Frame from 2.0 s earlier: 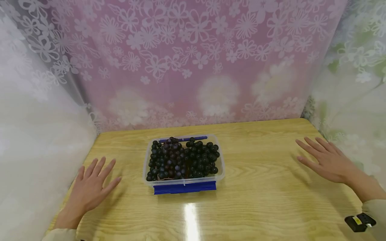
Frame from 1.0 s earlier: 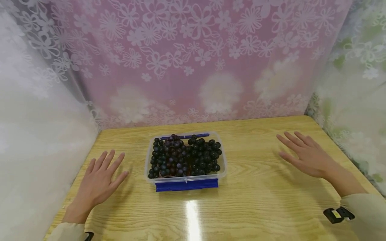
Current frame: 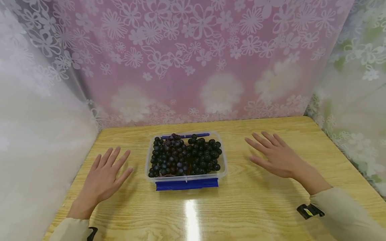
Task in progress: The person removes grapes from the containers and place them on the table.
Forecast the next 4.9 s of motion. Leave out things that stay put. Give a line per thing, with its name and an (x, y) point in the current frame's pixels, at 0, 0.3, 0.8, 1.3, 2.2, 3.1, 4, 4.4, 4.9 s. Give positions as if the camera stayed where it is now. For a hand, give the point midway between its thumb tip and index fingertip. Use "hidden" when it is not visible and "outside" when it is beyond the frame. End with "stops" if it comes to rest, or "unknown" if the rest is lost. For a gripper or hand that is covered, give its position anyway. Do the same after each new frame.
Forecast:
left hand: (136, 161) (138, 159) (145, 155) (154, 149) (157, 147) stops

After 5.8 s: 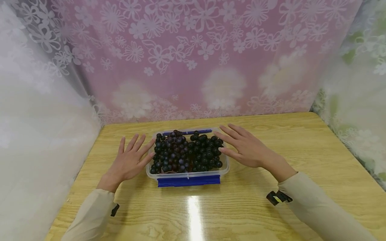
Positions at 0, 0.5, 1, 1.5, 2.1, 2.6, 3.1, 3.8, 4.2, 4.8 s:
right hand: (222, 141) (214, 144) (209, 152) (208, 152) (207, 148) (207, 149) (210, 153) (210, 156) stops

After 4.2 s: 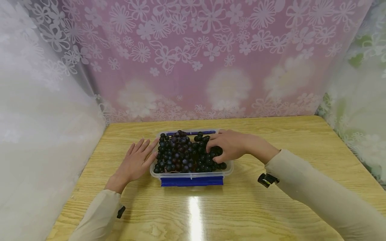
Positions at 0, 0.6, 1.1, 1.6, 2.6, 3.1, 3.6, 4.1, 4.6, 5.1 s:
right hand: (214, 157) (215, 157) (216, 158) (217, 158) (219, 157) (219, 157) (221, 158) (221, 156) stops

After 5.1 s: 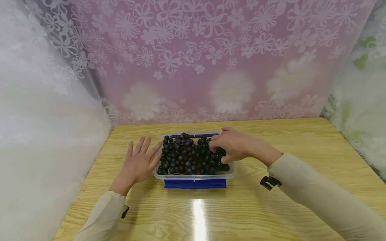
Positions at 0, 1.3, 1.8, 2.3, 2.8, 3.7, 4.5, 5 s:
bunch of black grapes: (212, 155) (220, 147) (236, 138) (253, 135) (260, 135) (253, 150) (255, 155) (255, 156)
right hand: (224, 156) (232, 138) (248, 127) (266, 124) (273, 124) (264, 141) (270, 147) (270, 147)

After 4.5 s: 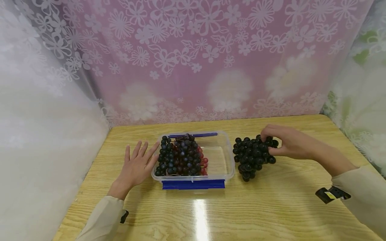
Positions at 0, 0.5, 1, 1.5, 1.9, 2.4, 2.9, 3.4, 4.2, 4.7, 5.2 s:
bunch of black grapes: (253, 155) (254, 156) (257, 157) (261, 164) (259, 164) (254, 161) (256, 164) (256, 165) (251, 163) stops
right hand: (268, 146) (269, 146) (275, 153) (279, 163) (272, 161) (263, 157) (265, 160) (267, 162) (265, 147) (242, 140) (222, 144)

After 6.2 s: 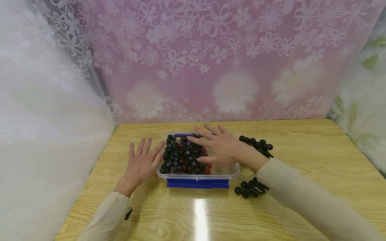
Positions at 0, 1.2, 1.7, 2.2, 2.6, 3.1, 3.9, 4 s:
right hand: (197, 148) (188, 148) (188, 148) (192, 150) (193, 149) (193, 148) (192, 151) (192, 152)

